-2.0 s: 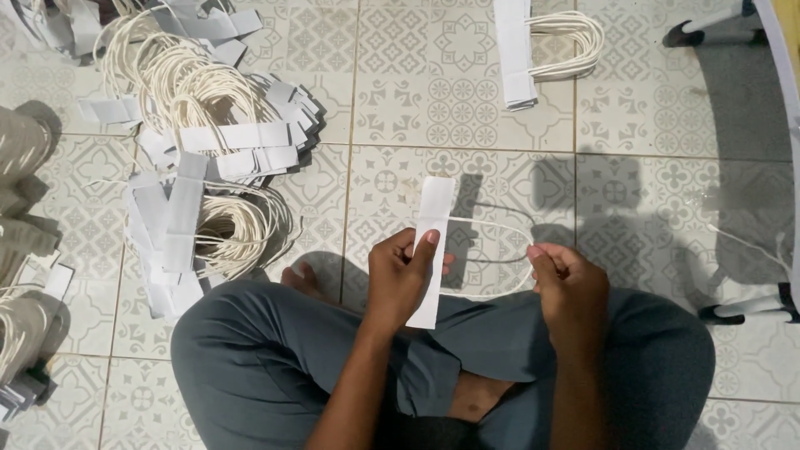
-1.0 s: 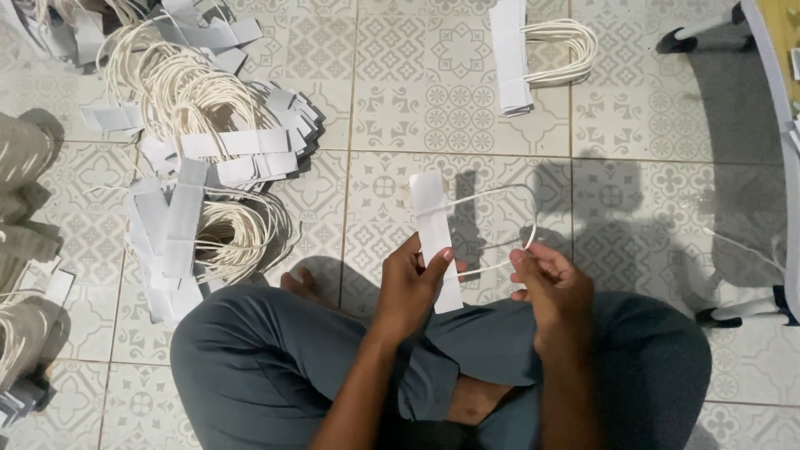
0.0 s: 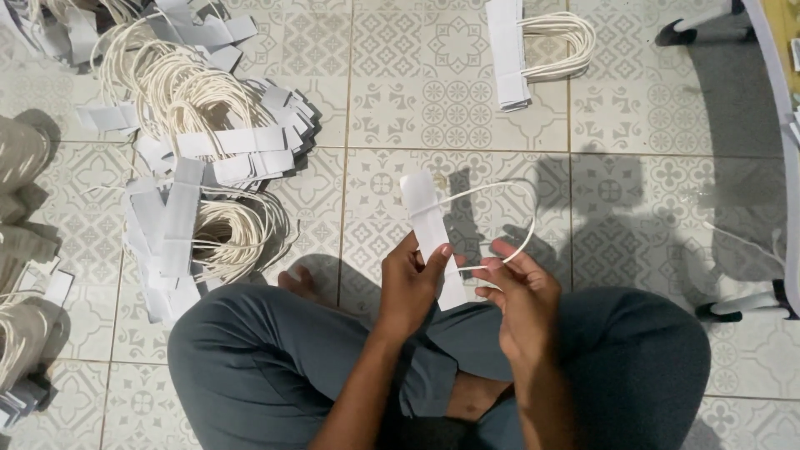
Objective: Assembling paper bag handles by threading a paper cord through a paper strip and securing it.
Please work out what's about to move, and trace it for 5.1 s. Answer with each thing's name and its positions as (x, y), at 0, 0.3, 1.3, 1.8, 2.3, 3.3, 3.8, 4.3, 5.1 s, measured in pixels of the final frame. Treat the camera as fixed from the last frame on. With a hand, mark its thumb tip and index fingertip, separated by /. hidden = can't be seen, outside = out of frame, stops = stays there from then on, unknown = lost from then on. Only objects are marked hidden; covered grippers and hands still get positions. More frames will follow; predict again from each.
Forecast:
white paper strip with cord loop (bag handle): (434, 240) (434, 240) (435, 241) (438, 244) (440, 247) (442, 250) (449, 251) (453, 257) (451, 271)
left hand: (446, 245)/(446, 245) (447, 247)/(449, 245) (449, 247)/(450, 249) (451, 249)/(453, 252) (453, 251)/(454, 257) (460, 252)/(459, 260) (461, 257)/(458, 265) (464, 266)/(462, 275) (465, 271)/(464, 284)
right hand: (493, 263)/(498, 246) (492, 258)/(496, 245) (508, 251)/(511, 244) (518, 257)/(521, 244) (529, 254)/(527, 243) (539, 253)/(545, 243) (546, 243)/(559, 237) (537, 240)/(554, 236) (499, 252)/(492, 243)

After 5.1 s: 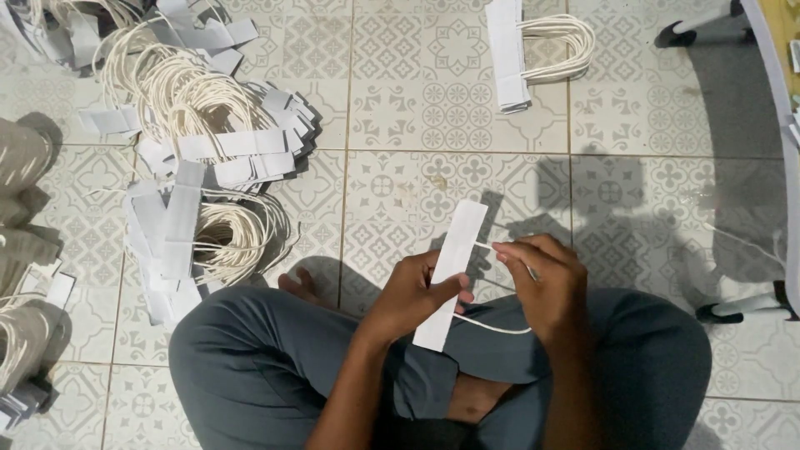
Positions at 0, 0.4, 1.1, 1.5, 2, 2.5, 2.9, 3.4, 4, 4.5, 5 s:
white paper strip with cord loop (bag handle): (451, 274) (440, 284) (443, 290) (444, 290) (438, 286) (432, 277) (433, 279) (433, 278) (430, 276) (437, 256) (444, 251)
left hand: (465, 274)/(464, 286) (447, 244)/(449, 273) (453, 253)/(450, 284) (453, 255)/(453, 283) (446, 249)/(447, 274) (434, 240)/(442, 265) (438, 241)/(444, 263) (438, 242)/(443, 264) (434, 238)/(436, 270) (445, 254)/(445, 263) (467, 270)/(454, 281)
right hand: (499, 255)/(492, 246) (491, 254)/(480, 250) (466, 271)/(474, 252) (475, 262)/(473, 262) (498, 259)/(491, 267) (509, 263)/(508, 255) (496, 267)/(503, 247) (511, 254)/(504, 251) (527, 259)/(522, 255) (527, 256)/(521, 249) (530, 251)/(533, 240)

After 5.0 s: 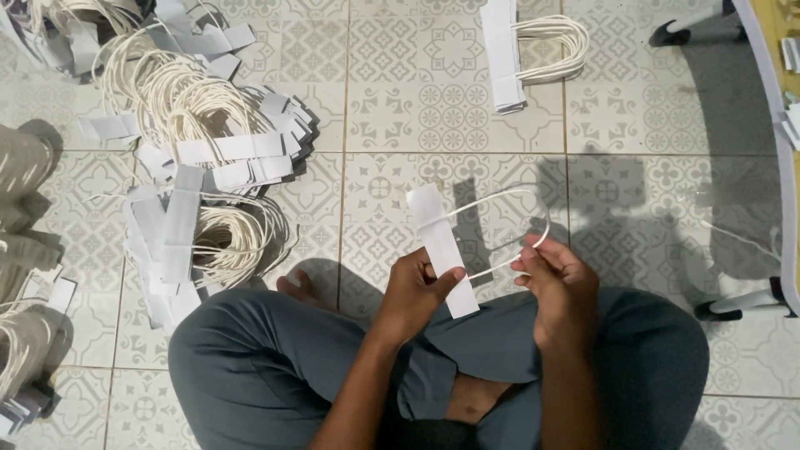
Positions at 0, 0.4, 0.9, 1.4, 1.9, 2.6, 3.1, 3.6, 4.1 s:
left hand: (465, 269)/(453, 281) (461, 268)/(450, 279) (465, 268)/(454, 279) (462, 268)/(455, 275) (460, 264)/(454, 269) (460, 263)/(454, 268) stops
right hand: (528, 251)/(531, 240) (524, 247)/(529, 240) (530, 246)/(534, 239) (531, 249)/(533, 243) (488, 258)/(497, 250) (489, 257)/(491, 249) (499, 253)/(500, 249) (508, 256)/(507, 244) (529, 240)/(529, 248)

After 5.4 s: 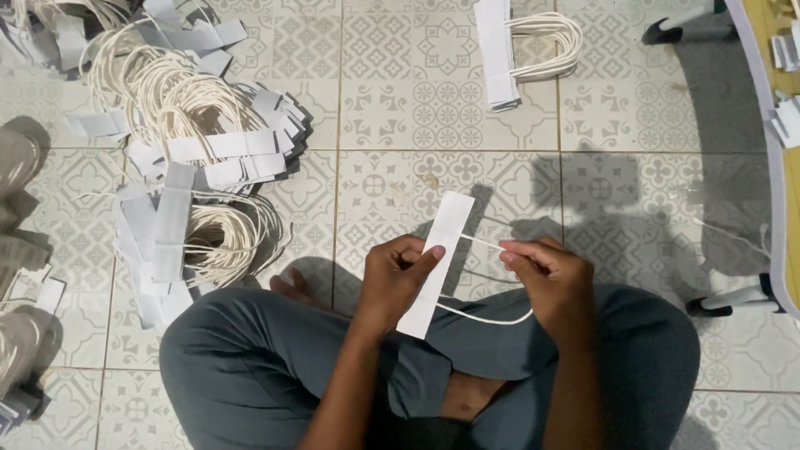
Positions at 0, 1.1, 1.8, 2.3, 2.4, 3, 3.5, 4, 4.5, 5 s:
white paper strip with cord loop (bag handle): (438, 264) (430, 262) (427, 251) (439, 261) (441, 261) (437, 261) (436, 254) (496, 107) (476, 58) (481, 58)
left hand: (440, 251)/(435, 262) (431, 248)/(429, 256) (426, 246)/(422, 252) (445, 258)/(438, 255) (446, 258)/(438, 253) (437, 254)/(431, 253) (436, 251)/(430, 252) (441, 260)/(433, 241) (441, 254)/(437, 239) (446, 263)/(443, 244)
right hand: (502, 255)/(502, 247) (507, 257)/(509, 251) (514, 260)/(524, 257) (525, 248)/(530, 247) (528, 248)/(528, 245) (515, 255)/(519, 246) (474, 294)/(469, 285) (513, 149)/(512, 141) (498, 91)/(494, 84) (502, 89)/(499, 85)

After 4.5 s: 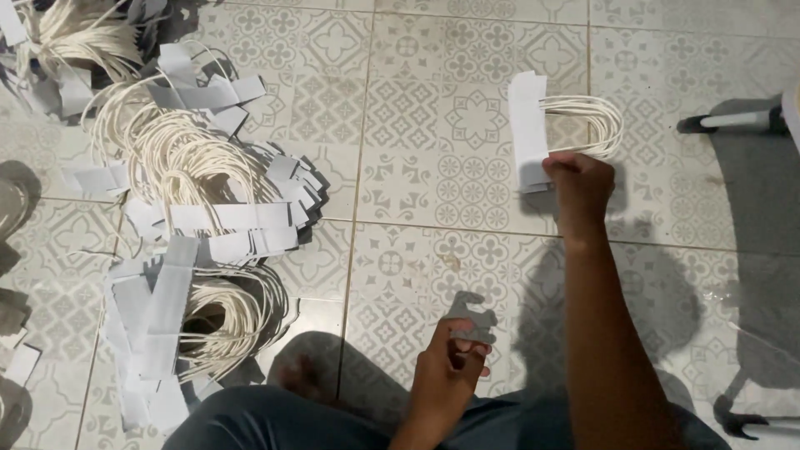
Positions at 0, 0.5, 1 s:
right hand: (551, 168)/(547, 159) (556, 167)/(552, 161) (573, 178)/(572, 176)

